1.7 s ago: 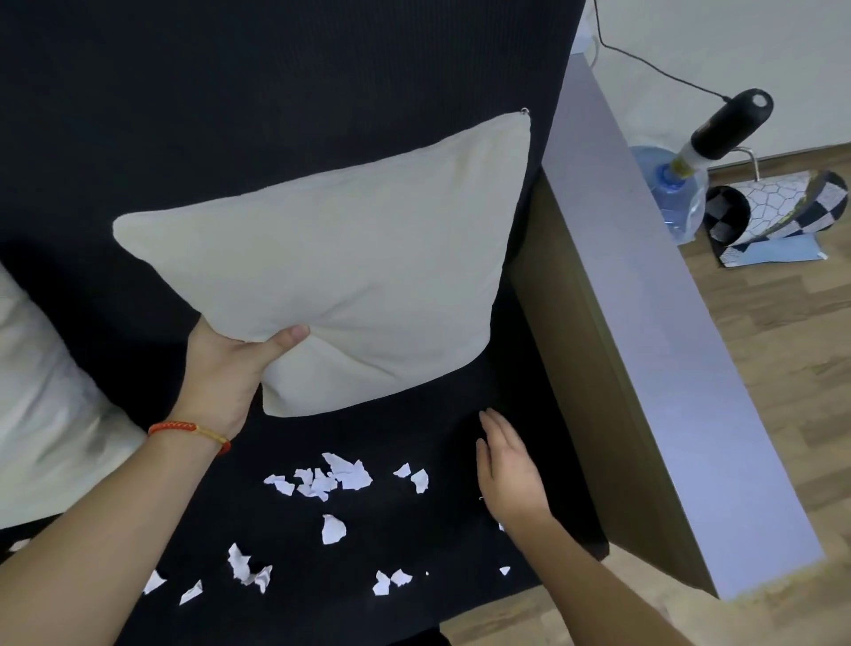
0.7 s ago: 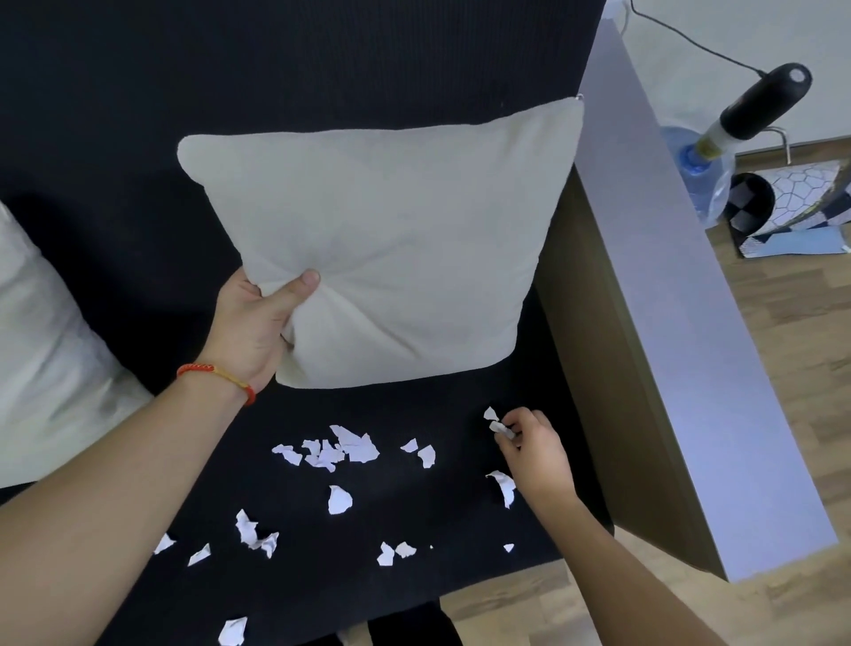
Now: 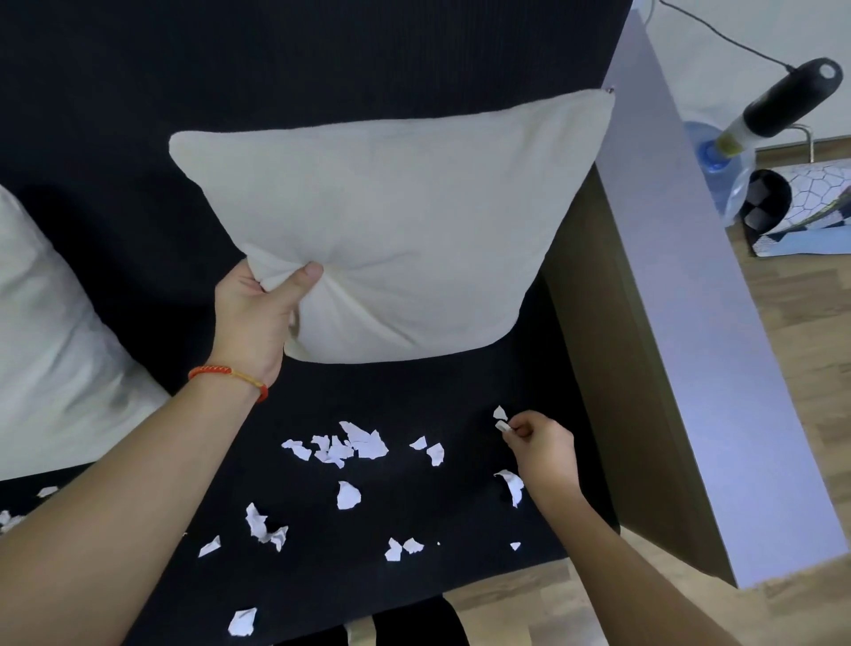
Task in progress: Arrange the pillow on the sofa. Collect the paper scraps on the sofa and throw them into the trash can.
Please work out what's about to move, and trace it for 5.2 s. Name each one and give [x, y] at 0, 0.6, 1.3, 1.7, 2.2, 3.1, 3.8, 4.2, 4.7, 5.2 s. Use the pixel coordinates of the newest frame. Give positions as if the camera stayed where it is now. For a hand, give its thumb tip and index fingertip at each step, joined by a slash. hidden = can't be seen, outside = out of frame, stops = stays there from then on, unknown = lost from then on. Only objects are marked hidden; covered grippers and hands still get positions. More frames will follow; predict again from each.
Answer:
bunch of white paper scraps: [350, 445] [350, 445] [350, 445] [350, 445] [348, 460] [318, 454] [291, 479] [279, 477] [249, 473] [235, 497]
left hand: [316, 273]/[304, 251] [313, 347]/[236, 304] [315, 553]/[314, 534] [334, 506]/[328, 482] [291, 447]/[272, 424] [303, 430]/[326, 437] [292, 434]/[311, 441] [279, 430]/[279, 452] [244, 426]/[253, 439] [231, 460]/[245, 464]
right hand: [505, 430]/[508, 434] [464, 435]/[461, 430] [529, 470]/[542, 458] [430, 467]/[428, 457] [428, 436]/[436, 419] [312, 458]/[302, 443] [307, 465]/[281, 450] [387, 453]/[377, 438] [316, 489]/[354, 457] [340, 482]/[329, 478]

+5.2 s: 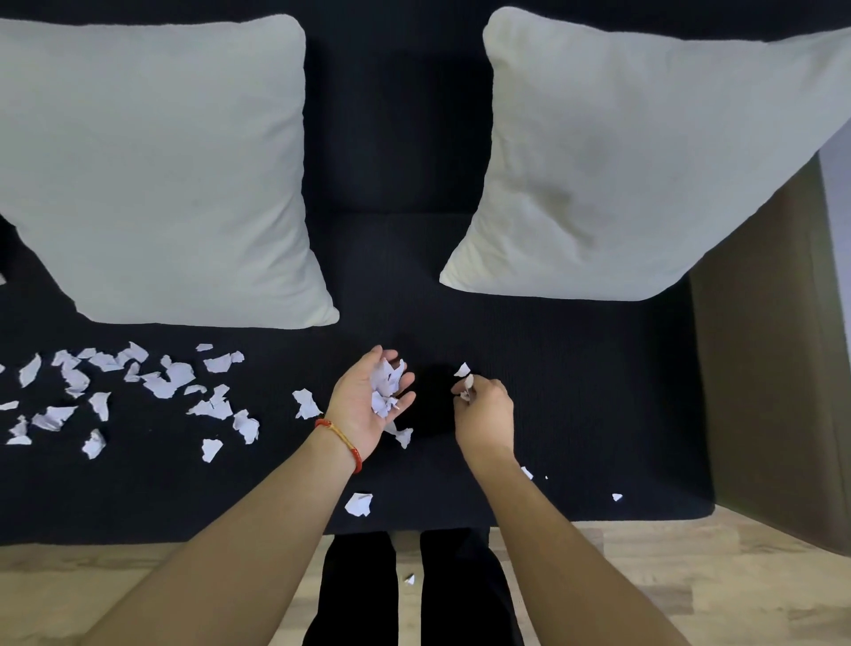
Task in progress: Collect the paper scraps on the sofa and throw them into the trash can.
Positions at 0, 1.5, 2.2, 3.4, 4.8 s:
bunch of white paper scraps: [386, 386] [377, 380] [388, 389] [432, 398] [436, 372]
left hand: [386, 352]/[399, 358] [372, 330]/[393, 346] [406, 352]/[409, 351] [453, 370]/[440, 380] [458, 364]/[445, 377]
right hand: [469, 400]/[457, 394] [451, 370]/[462, 346] [531, 420]/[532, 427] [561, 477]/[556, 466] [551, 493]/[542, 488]

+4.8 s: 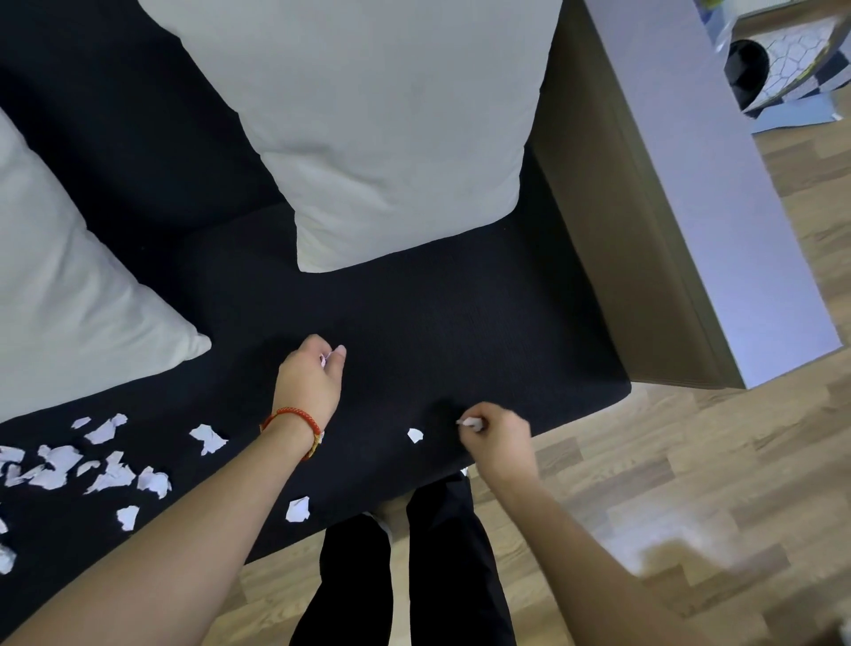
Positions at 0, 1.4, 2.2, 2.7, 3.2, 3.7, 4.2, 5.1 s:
bunch of white paper scraps: [323, 361] [310, 406] [275, 403] [265, 391] [293, 361] [193, 334] hidden hidden
left hand: [337, 345]/[330, 363] [308, 371]/[311, 388] [260, 351]/[278, 370] [274, 373]/[290, 373] [271, 345]/[285, 315] [144, 296]/[194, 303] unknown
right hand: [469, 431]/[460, 429] [314, 387]/[303, 383] [278, 413]/[268, 381] [266, 372]/[252, 355] [279, 334]/[252, 336] [171, 307]/[139, 320] unknown

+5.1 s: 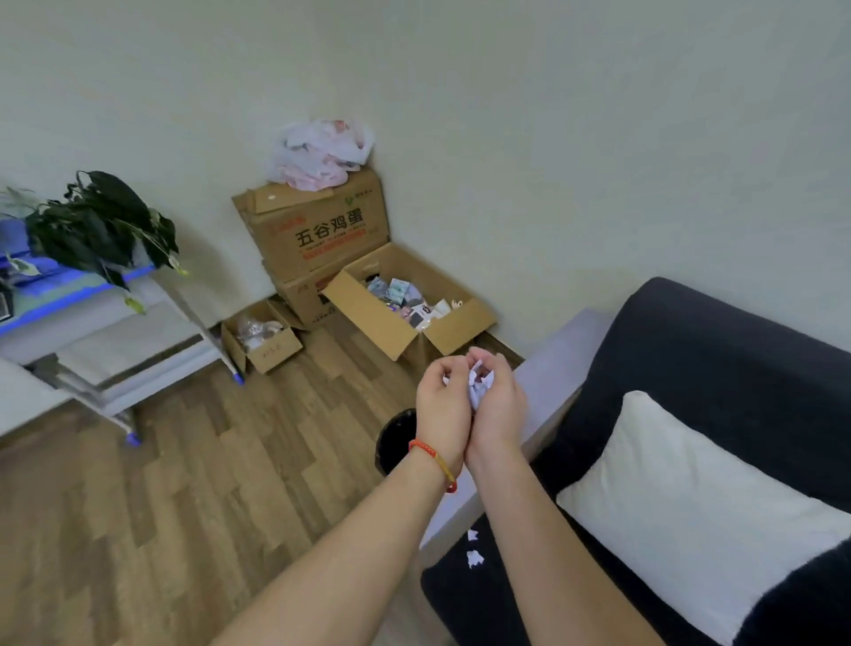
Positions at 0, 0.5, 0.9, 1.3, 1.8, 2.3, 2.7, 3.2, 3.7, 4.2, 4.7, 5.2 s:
bunch of white paper scraps: [477, 382] [407, 362] [416, 426] [413, 427] hidden hidden hidden hidden hidden hidden hidden hidden
left hand: [467, 370]/[477, 377] [410, 339]/[415, 349] [417, 413]/[420, 421] [404, 431]/[409, 435] [441, 370]/[445, 376] [543, 371]/[547, 380] [720, 464]/[726, 473] outside outside outside outside outside
right hand: [477, 364]/[465, 362] [408, 342]/[400, 340] unknown

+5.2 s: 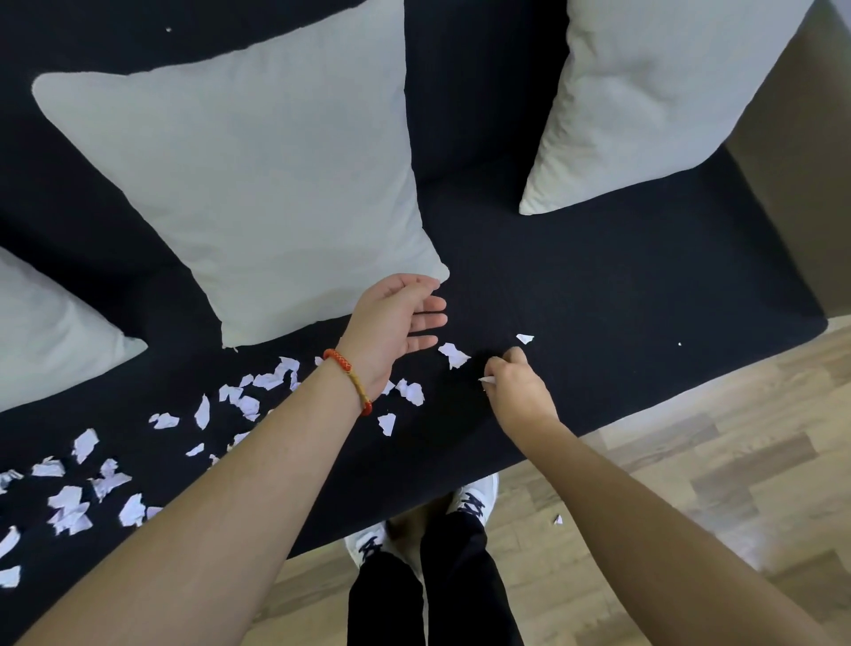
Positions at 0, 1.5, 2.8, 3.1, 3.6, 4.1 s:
bunch of white paper scraps: [489, 378] [445, 351] [373, 338] [379, 323] [379, 333] [379, 347]
left hand: [429, 287]/[438, 286] [404, 343]/[412, 345] [371, 304]/[380, 314] [379, 289]/[390, 291] [377, 298]/[390, 301] [375, 311]/[389, 318]
right hand: [492, 380]/[494, 385] [458, 365]/[452, 362] [519, 417]/[548, 410] [526, 409]/[519, 403] [546, 299]/[539, 298] [447, 313]/[437, 310]

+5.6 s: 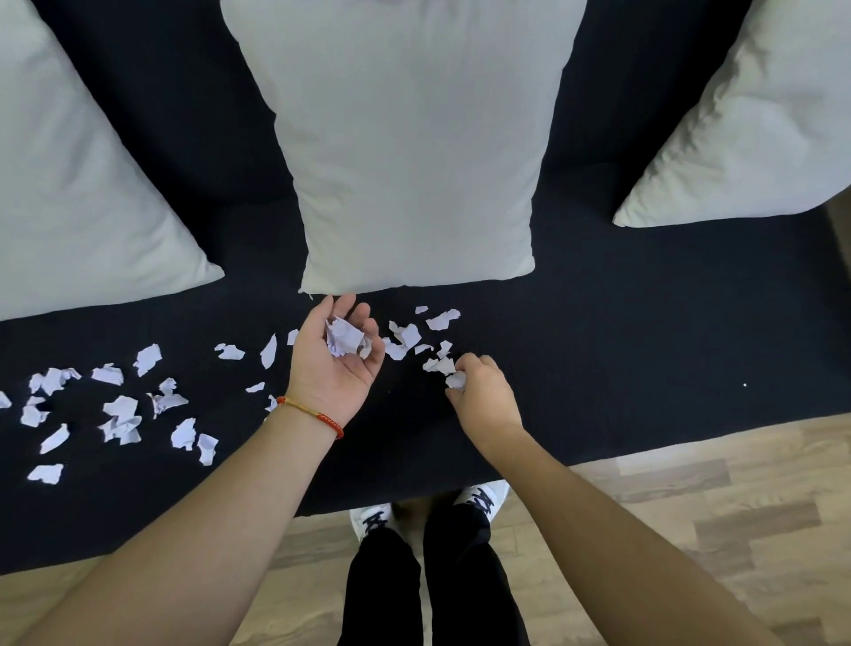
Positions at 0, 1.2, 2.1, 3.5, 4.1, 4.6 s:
bunch of white paper scraps: [346, 338] [360, 358] [346, 351] [368, 351] [300, 373] [318, 380]
left hand: [339, 298]/[358, 299] [355, 319]/[374, 327] [342, 314]/[360, 324] [361, 306]/[389, 319] [282, 328]/[310, 340] [310, 336]/[324, 348]
right hand: [457, 387]/[459, 376] [453, 326]/[456, 305] [439, 359]/[432, 355] [369, 351]/[369, 327] [374, 358]/[381, 315] [397, 344]/[386, 336]

